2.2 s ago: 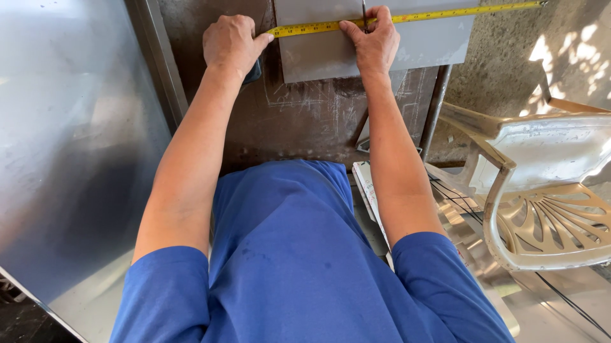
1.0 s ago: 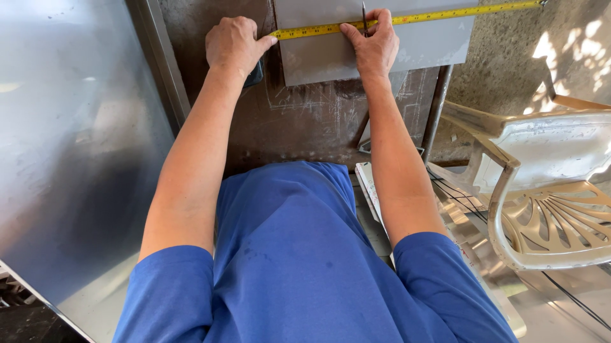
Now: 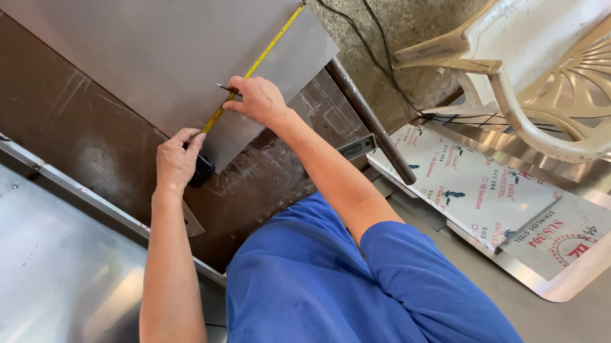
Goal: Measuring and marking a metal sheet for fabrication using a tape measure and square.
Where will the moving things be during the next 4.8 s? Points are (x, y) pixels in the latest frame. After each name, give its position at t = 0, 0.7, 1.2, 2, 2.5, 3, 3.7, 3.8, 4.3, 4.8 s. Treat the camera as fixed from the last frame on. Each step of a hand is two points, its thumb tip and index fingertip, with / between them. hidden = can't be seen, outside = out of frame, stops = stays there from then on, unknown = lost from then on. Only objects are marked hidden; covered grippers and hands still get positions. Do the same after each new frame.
black tape measure with yellow blade: (200, 170) (196, 166) (209, 156) stops
thin metal scriber: (228, 90) (234, 92) (243, 96) (233, 95) stops
right hand: (225, 108)/(233, 88) (227, 103)/(233, 73) (233, 100)/(244, 91) (232, 101)/(241, 97) stops

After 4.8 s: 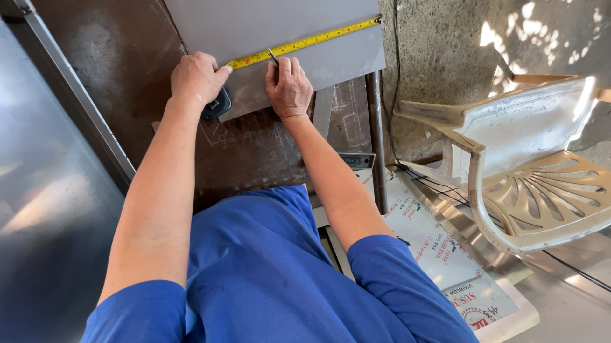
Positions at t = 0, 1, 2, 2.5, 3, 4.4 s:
right hand: (271, 63)/(280, 64) (266, 67)/(282, 51) stops

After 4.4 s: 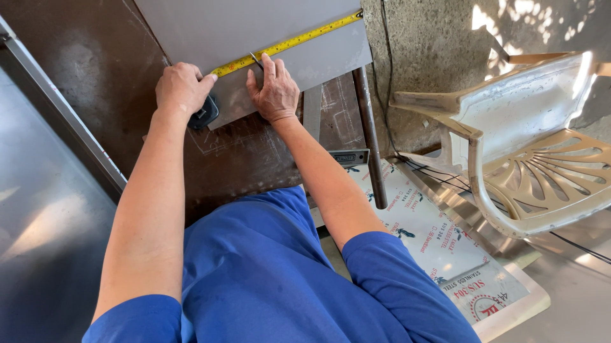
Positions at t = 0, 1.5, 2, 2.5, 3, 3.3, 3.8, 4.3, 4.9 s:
black tape measure with yellow blade: (205, 112) (205, 112) (208, 116) (210, 121) (214, 123) (216, 124) (215, 123) (217, 122) (222, 119)
thin metal scriber: (256, 61) (346, 61) (347, 57) (346, 61) (380, 40) (386, 19) (386, 21) (386, 21) (392, 17)
left hand: (214, 79)/(202, 87) (217, 79)/(204, 84) (221, 83)/(207, 88) (223, 89)/(208, 95) (226, 89)/(213, 95) stops
right hand: (250, 71)/(265, 53) (324, 69)/(365, 39) (327, 73)/(367, 42) (327, 76)/(369, 45) (368, 36)/(380, 39) (368, 18)/(374, 21) (368, 22)/(373, 28) (368, 22)/(374, 28) (372, 17)/(378, 23)

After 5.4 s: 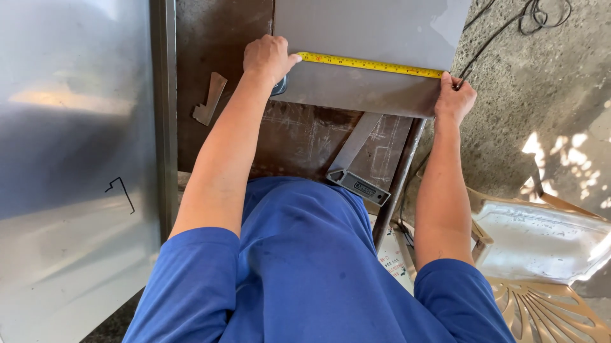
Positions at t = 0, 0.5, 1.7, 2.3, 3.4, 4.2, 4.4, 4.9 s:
thin metal scriber: (460, 82) (460, 82) (456, 77) (391, 80) (390, 84) (400, 85) (384, 85) (332, 59)
right hand: (445, 72)/(447, 81) (446, 73)/(449, 81) (442, 78)/(459, 74) (381, 79)/(409, 62) (383, 82)/(414, 67) (392, 84)/(422, 69) (375, 85)/(393, 71) (334, 66)/(333, 54)

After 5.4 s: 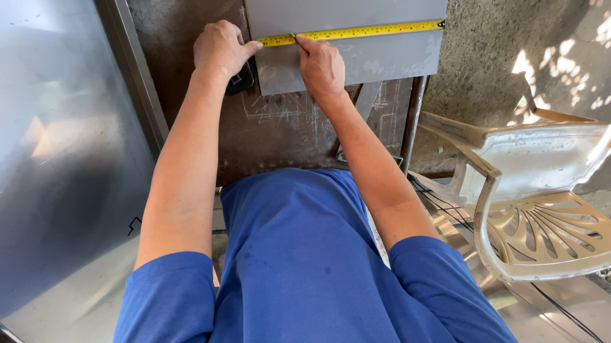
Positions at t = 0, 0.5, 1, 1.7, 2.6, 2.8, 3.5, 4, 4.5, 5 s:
thin metal scriber: (297, 39) (297, 41) (298, 44) (297, 53) (296, 53) (295, 52) (277, 58) stops
right hand: (301, 46)/(297, 35) (301, 45)/(298, 37) (301, 50)/(299, 39) (300, 60)/(297, 48) (299, 60)/(295, 48) (300, 61)/(296, 48) (280, 67)/(277, 56) stops

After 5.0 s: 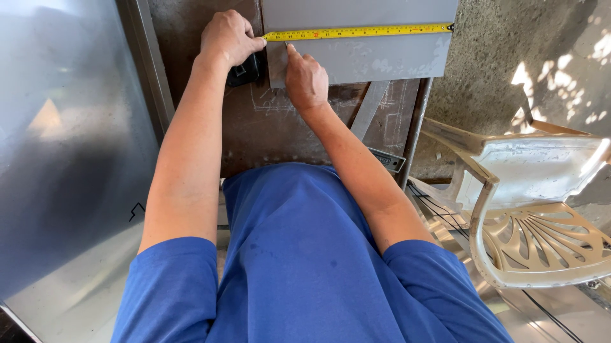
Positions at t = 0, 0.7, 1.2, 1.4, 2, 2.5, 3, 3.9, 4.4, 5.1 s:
thin metal scriber: (288, 47) (276, 50) stops
right hand: (291, 59)/(289, 45) (280, 59)/(277, 47) (281, 63)/(277, 46) (281, 64)/(277, 44) (283, 63)/(278, 43) (283, 63)/(277, 43) (282, 65)/(276, 43) (280, 63)/(275, 47) stops

